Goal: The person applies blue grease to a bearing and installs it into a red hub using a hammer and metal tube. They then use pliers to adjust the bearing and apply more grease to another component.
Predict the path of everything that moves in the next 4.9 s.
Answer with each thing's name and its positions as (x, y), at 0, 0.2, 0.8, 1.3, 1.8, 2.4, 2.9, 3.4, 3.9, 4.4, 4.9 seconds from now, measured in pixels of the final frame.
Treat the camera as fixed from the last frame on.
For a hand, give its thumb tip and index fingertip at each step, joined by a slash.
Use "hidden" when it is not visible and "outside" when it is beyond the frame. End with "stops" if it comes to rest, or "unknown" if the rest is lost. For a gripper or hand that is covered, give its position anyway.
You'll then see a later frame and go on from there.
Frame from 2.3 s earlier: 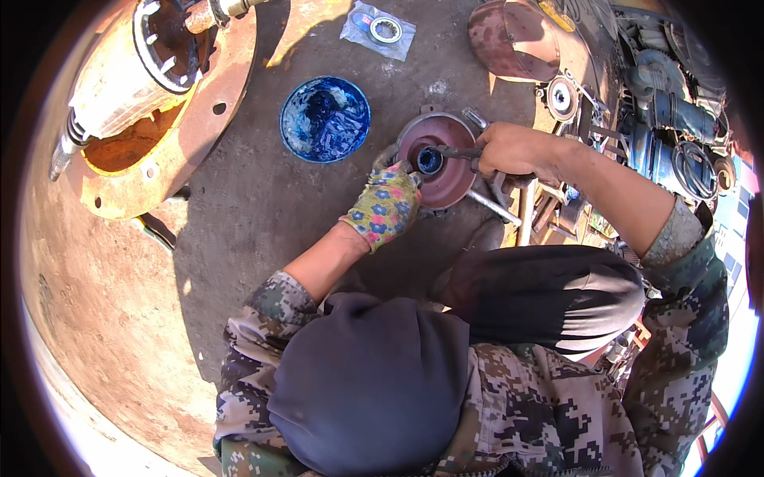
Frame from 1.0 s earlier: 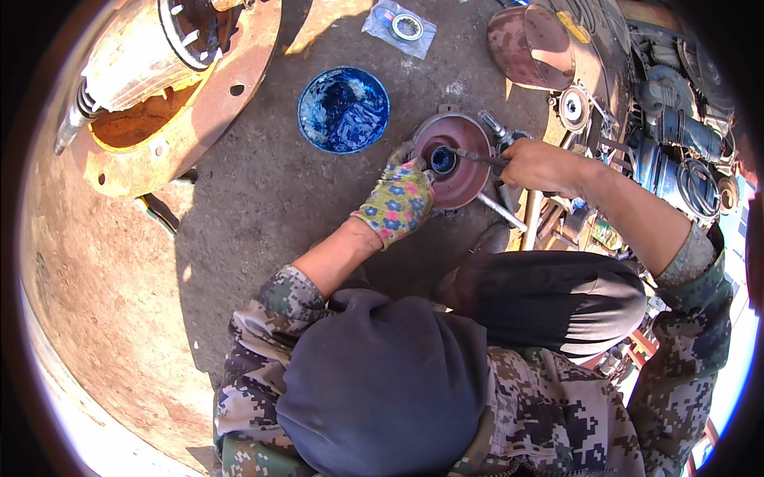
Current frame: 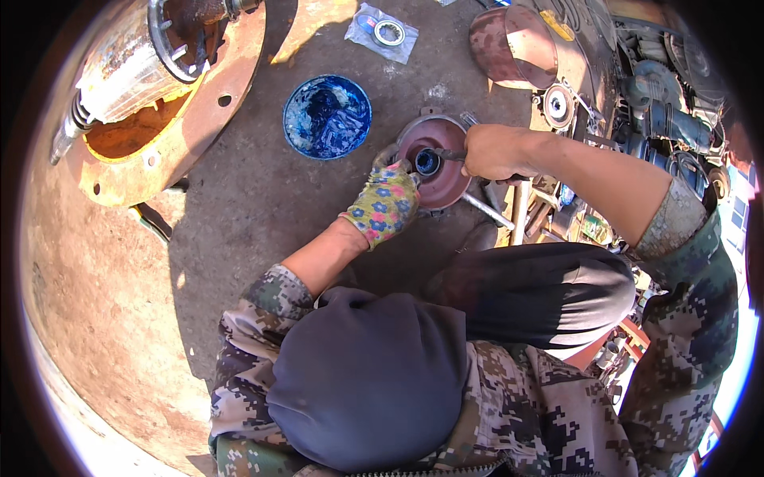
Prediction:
dark metal pliers: (457, 155) (445, 156) (470, 172) (464, 164) (474, 171) (466, 161) (455, 154) (462, 157) (467, 158) (462, 158) (452, 156)
right hand: (466, 173)/(487, 181) (442, 175)/(463, 173) (479, 196)/(485, 193) (477, 183)/(473, 179) (485, 191)/(477, 192) (486, 180)/(478, 176) (485, 167)/(477, 161) (489, 167)/(482, 166) (487, 172)/(485, 171) (496, 179)/(491, 175) (471, 177)/(474, 168)

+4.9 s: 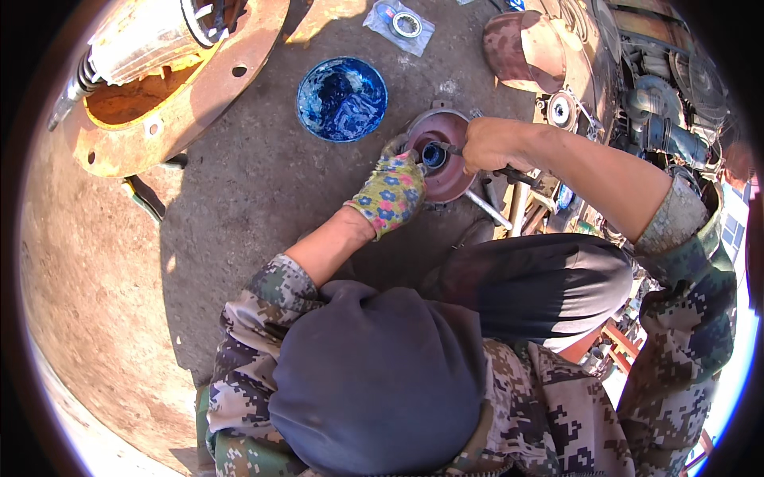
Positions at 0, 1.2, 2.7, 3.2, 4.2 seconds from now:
dark metal pliers: (456, 150) (572, 202) hidden hidden hidden
left hand: (412, 187)/(412, 184) (399, 220)/(408, 207) (348, 309)/(339, 284) (352, 283)/(340, 264) (342, 211)/(332, 198)
right hand: (474, 172)/(477, 163) (566, 197)/(565, 198) (515, 51)/(510, 24) (506, 83)/(498, 58) (538, 98)/(532, 81)

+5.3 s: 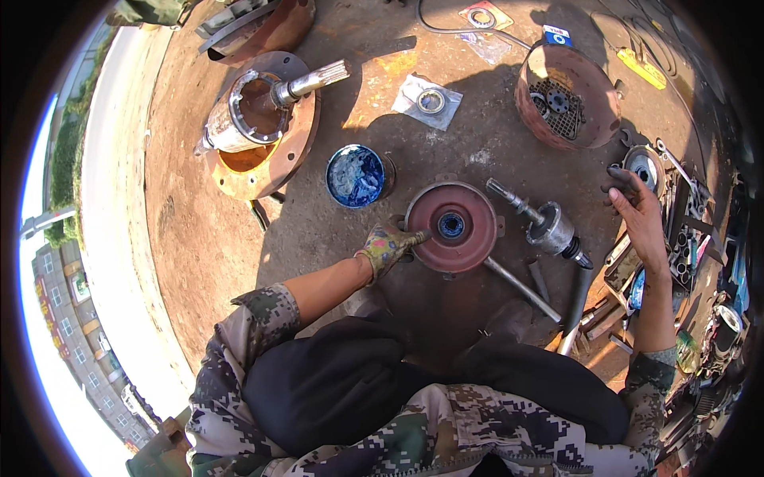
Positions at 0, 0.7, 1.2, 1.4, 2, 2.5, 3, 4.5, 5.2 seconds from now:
red round hub cover: (451, 227) (398, 261) (286, 251) (285, 249) (294, 257) (295, 257) (293, 254) (290, 250) (287, 250)
left hand: (427, 234)/(416, 225) (367, 276)/(369, 269) (276, 277)/(276, 275) (280, 275)/(282, 270) (280, 276)/(292, 293) (307, 285)/(313, 308) (322, 277)/(325, 297) (363, 249)/(364, 264) (408, 260)/(407, 265)
right hand: (612, 189)/(609, 170) (572, 159)/(567, 139) (553, 150)/(546, 127) (569, 157)/(563, 135) (535, 157)/(529, 132) (545, 170)/(540, 145) (552, 168)/(548, 144) (720, 215)/(725, 207) (530, 274)/(527, 244)

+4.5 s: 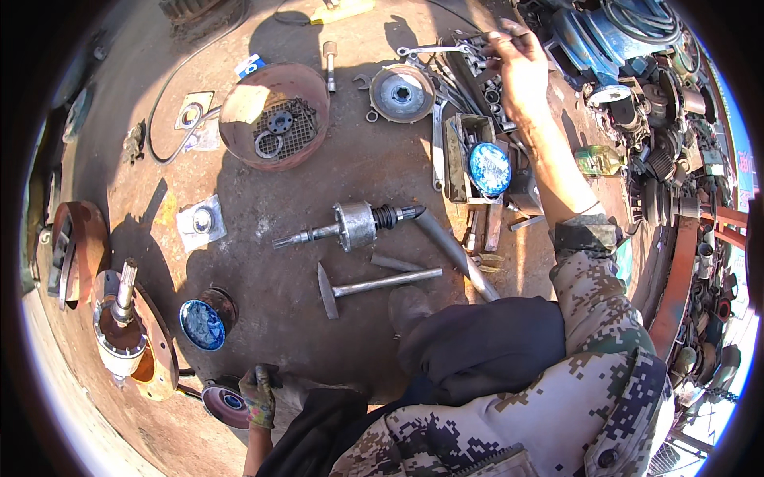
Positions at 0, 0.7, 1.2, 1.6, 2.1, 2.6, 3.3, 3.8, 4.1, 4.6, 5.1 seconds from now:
can of blue grease: (205, 322) (205, 322) (205, 322) (205, 322) (205, 322) (210, 318) (212, 320) (241, 343) (194, 403) hidden hidden
left hand: (259, 364)/(274, 371) (290, 344)/(297, 346) (302, 346)/(305, 345) (283, 335)/(296, 340) (199, 356)/(207, 349) (197, 333)/(202, 327) (202, 337)/(202, 322) (228, 370)/(227, 350) (195, 431)/(194, 404) unknown
right hand: (484, 42)/(486, 30) (373, 271)/(352, 251) (375, 266)/(353, 246) (381, 263)/(358, 244) (378, 267)/(355, 249) (372, 277)/(350, 259) (363, 318)/(340, 304) (334, 382)/(319, 367) (338, 303)/(334, 280) (589, 439)/(588, 435) (514, 383)/(505, 363)

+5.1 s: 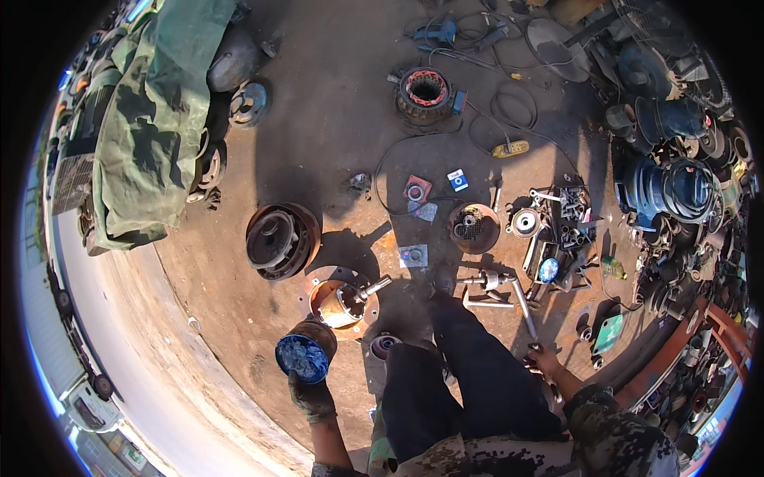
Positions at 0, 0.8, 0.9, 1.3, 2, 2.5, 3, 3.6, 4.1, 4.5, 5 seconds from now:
can of blue grease: (304, 354) (265, 81) (269, 69) (302, 53) (368, 96) (391, 148) (448, 166) (430, 160) stops
steel roller bearing: (414, 254) (414, 254) (414, 254) (414, 254) (414, 254) (414, 254) (414, 254) (417, 263) (418, 261) (404, 195) (396, 159)
left hand: (289, 372)/(293, 353) (241, 86)/(246, 87) (246, 72)/(254, 76) (280, 49)/(288, 59) (351, 91)/(360, 92) (384, 135)/(387, 132) (445, 154)/(445, 154) (424, 151)/(424, 148) (379, 154)/(389, 152) (373, 171)/(401, 170) (381, 165)/(407, 162)
right hand: (529, 352)/(528, 347) (409, 412)/(410, 409) (381, 400)/(382, 396) (295, 351)/(299, 348) (307, 237)/(314, 247) (391, 205)/(394, 217) (406, 256)/(410, 276) (419, 262)/(423, 286) (419, 266)/(423, 274) (404, 209)/(416, 201) (396, 162)/(414, 172)

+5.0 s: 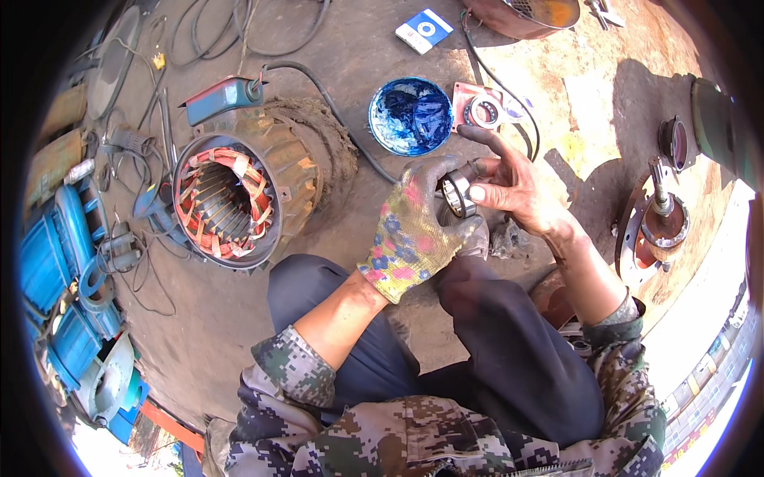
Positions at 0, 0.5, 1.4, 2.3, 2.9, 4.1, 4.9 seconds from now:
steel roller bearing: (457, 194) (424, 180) (412, 164) (391, 160) (391, 155) (407, 156) (411, 163)
left hand: (471, 220)/(448, 159) (399, 178)/(417, 156) (368, 161)/(411, 145) (347, 161)/(391, 145) (371, 155)/(381, 137) (357, 151)/(407, 138) (343, 149)/(403, 136)
right hand: (467, 193)/(459, 132) (467, 118)/(428, 94) (492, 170)/(446, 148) (464, 116)/(422, 98) (468, 122)/(440, 109) (484, 165)/(429, 153) (475, 155)/(412, 141)

